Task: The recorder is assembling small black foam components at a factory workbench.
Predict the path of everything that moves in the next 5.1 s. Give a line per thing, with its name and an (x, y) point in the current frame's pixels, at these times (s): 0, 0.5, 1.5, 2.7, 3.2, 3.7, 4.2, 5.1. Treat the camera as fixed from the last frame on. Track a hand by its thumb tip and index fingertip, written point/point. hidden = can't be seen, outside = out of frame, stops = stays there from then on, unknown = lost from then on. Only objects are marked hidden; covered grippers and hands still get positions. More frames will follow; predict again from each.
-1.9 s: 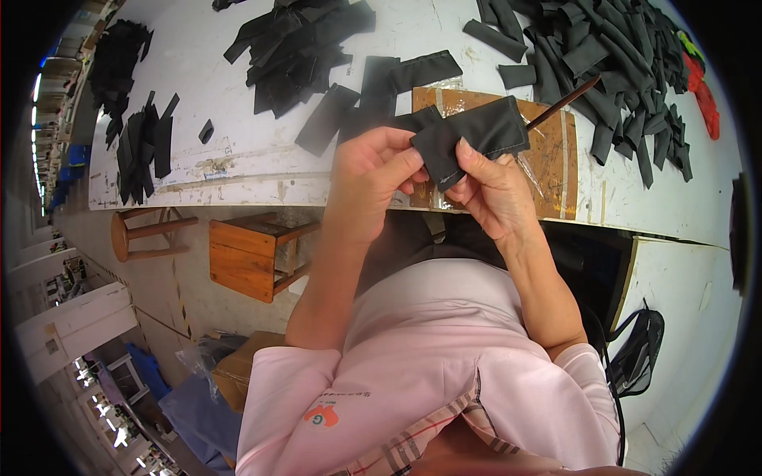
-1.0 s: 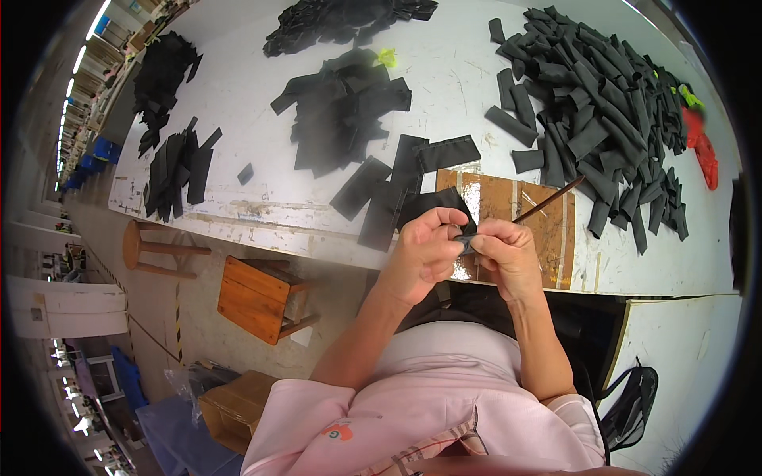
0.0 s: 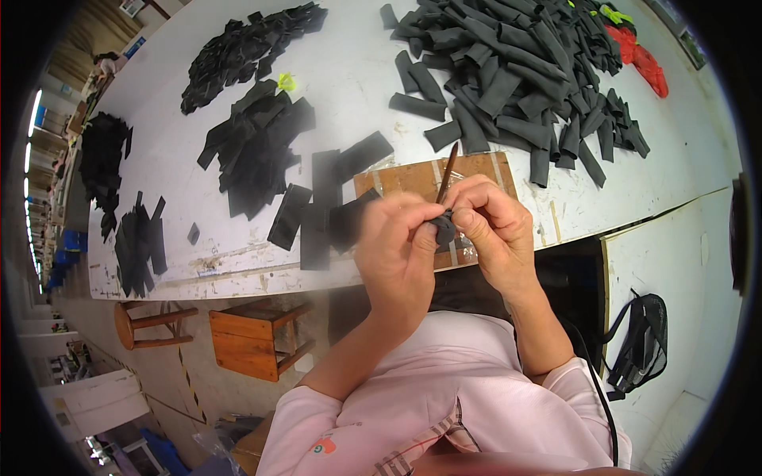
black fabric sleeve: (443, 228) (430, 153) (432, 170) (453, 170) (436, 178) (435, 185) (455, 177) (422, 178)
left hand: (427, 221)/(435, 209) (403, 151)/(434, 127) (400, 162)/(418, 139) (441, 170)/(445, 164) (420, 177)/(415, 185) (410, 187)/(410, 184) (474, 175)/(472, 159) (378, 156)/(396, 147)
right hand: (460, 210)/(457, 218) (448, 143)/(454, 166) (441, 154)/(444, 174) (454, 184)/(461, 176) (448, 198)/(460, 193) stops

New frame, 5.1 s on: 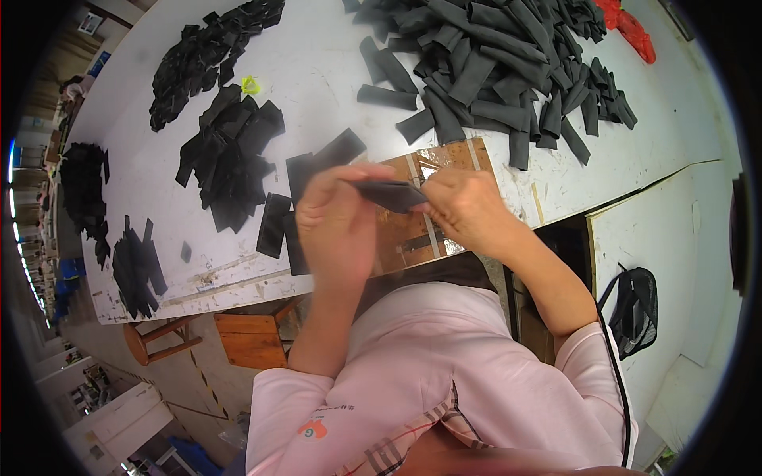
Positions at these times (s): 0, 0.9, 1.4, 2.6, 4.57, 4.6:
black fabric sleeve: (299, 175) (304, 183) (333, 208) (394, 247) (423, 262) (420, 259)
left hand: (342, 191)/(360, 178) (285, 169)/(270, 170) (311, 186)/(309, 173) (381, 257)/(376, 250) (398, 277)/(401, 216) (396, 285)/(407, 215)
right hand: (419, 209)/(434, 201) (478, 89)/(460, 111) (354, 241)/(365, 211) (390, 270)/(402, 241) (434, 245)/(439, 244) (435, 250)/(440, 248)

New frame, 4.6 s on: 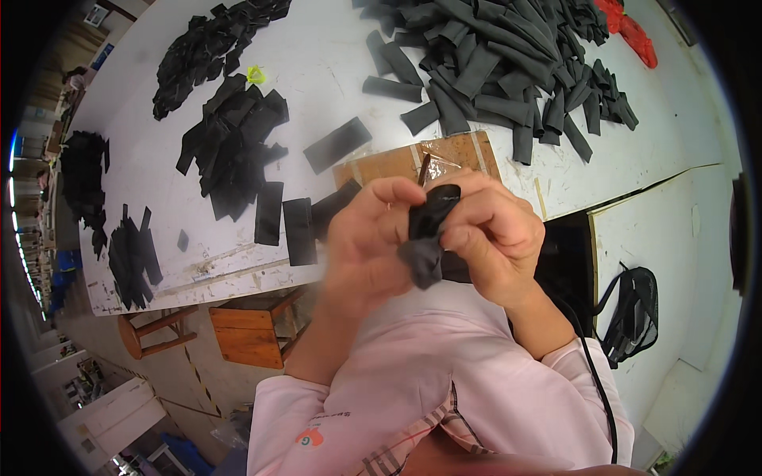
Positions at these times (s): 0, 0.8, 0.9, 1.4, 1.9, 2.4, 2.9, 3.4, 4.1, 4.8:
black fabric sleeve: (427, 236) (407, 190) (400, 161) (432, 184) (432, 173) (409, 176) (437, 170) (410, 158) hidden hidden
black fabric sleeve: (337, 144) (337, 144) (337, 144) (337, 144) (337, 144) (337, 144) (337, 144) (337, 144) (377, 224) (409, 225)
left hand: (403, 260)/(414, 192) (358, 160)/(410, 116) (371, 144)/(411, 100) (413, 191)/(412, 163) (403, 176)/(395, 154) (397, 179)/(398, 168) (447, 178)/(440, 159) (343, 152)/(341, 141) (396, 265)/(389, 232) (390, 225)/(389, 220)
right hand: (443, 226)/(447, 225) (438, 138)/(448, 160) (432, 137)/(442, 159) (436, 170)/(439, 184) (427, 161)/(429, 176) (420, 197)/(436, 186) (426, 189)/(431, 183) (424, 186)/(430, 182) (389, 206)/(385, 203) (428, 208)/(437, 185)

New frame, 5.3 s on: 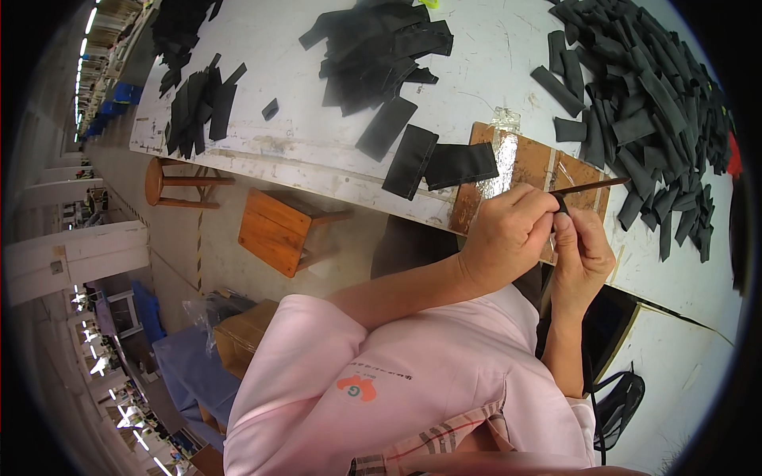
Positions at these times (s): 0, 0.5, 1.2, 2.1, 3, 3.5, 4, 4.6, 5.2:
black fabric sleeve: (558, 208) (557, 205) (559, 227) (582, 193) (566, 171) (590, 190) (674, 158) hidden hidden
black fabric sleeve: (386, 129) (386, 129) (386, 129) (386, 129) (386, 129) (386, 129) (386, 129) (502, 194) (532, 255)
left hand: (542, 209)/(549, 205) (548, 220)/(549, 202) (552, 245)/(564, 214) (582, 184)/(586, 160) (586, 180)/(586, 166) (600, 190)/(603, 172) (450, 113)/(441, 92) (512, 210)/(513, 183) (530, 228)/(533, 225)
right hand: (550, 223)/(561, 211) (560, 227)/(556, 224) (574, 223)/(570, 230) (583, 176)/(576, 192) (555, 199)/(565, 196) (561, 199)/(567, 198) (633, 161)/(610, 186) (521, 205)/(534, 194) (547, 246)/(545, 241)

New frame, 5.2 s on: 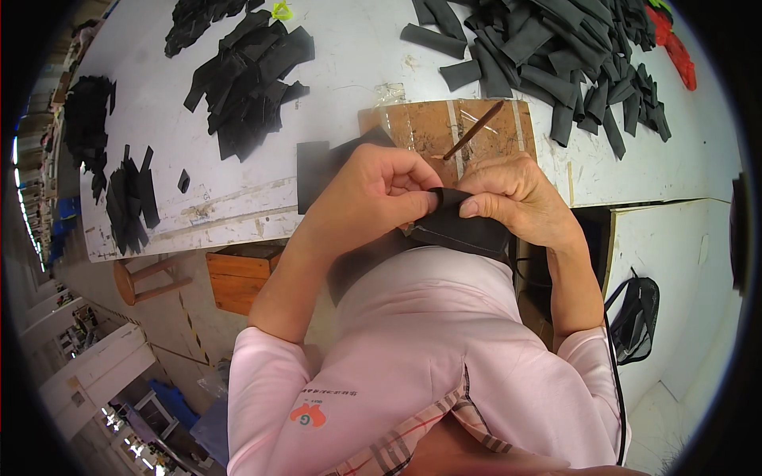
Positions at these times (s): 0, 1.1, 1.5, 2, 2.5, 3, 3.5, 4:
black fabric sleeve: (458, 223) (453, 184) (468, 229) (470, 167) (451, 151) (473, 143) (442, 133) (472, 142)
left hand: (433, 202)/(438, 197) (443, 194)/(443, 170) (452, 230)/(468, 184) (456, 132)/(461, 99) (433, 122)/(465, 92) (453, 126)/(456, 91) (469, 145)/(467, 112) (485, 148)/(486, 136)
right hand: (461, 212)/(461, 206) (475, 188)/(467, 192) (489, 198)/(477, 209) (509, 129)/(506, 148) (474, 111)/(474, 137) (482, 107)/(481, 109) (465, 152)/(476, 146) (458, 162)/(461, 151)

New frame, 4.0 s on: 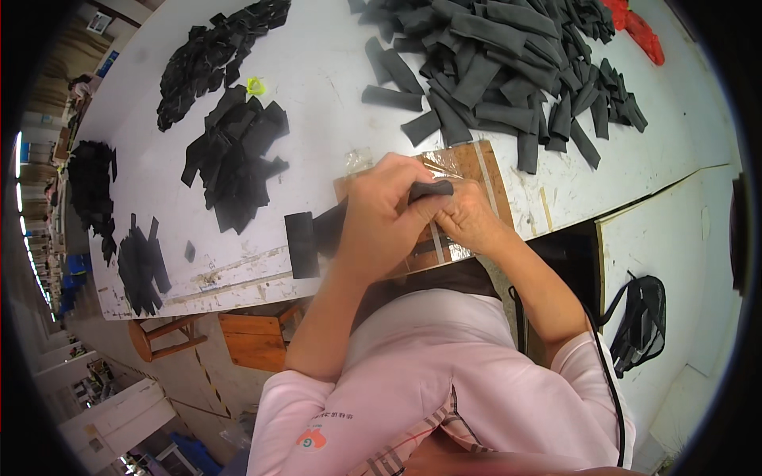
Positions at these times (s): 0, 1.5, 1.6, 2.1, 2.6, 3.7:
black fabric sleeve: (301, 244) (324, 235) (363, 239) (383, 213) (350, 219) (371, 216)
left hand: (435, 199)/(434, 187) (312, 221)/(306, 218) (345, 224)/(341, 221) (350, 251)/(354, 232) (340, 252)/(336, 241) (366, 246)/(356, 228)
right hand: (419, 213)/(422, 201) (370, 251)/(380, 234) (360, 264)/(367, 243) (378, 206)/(380, 209) (402, 242)/(414, 232) (391, 232)/(394, 243)

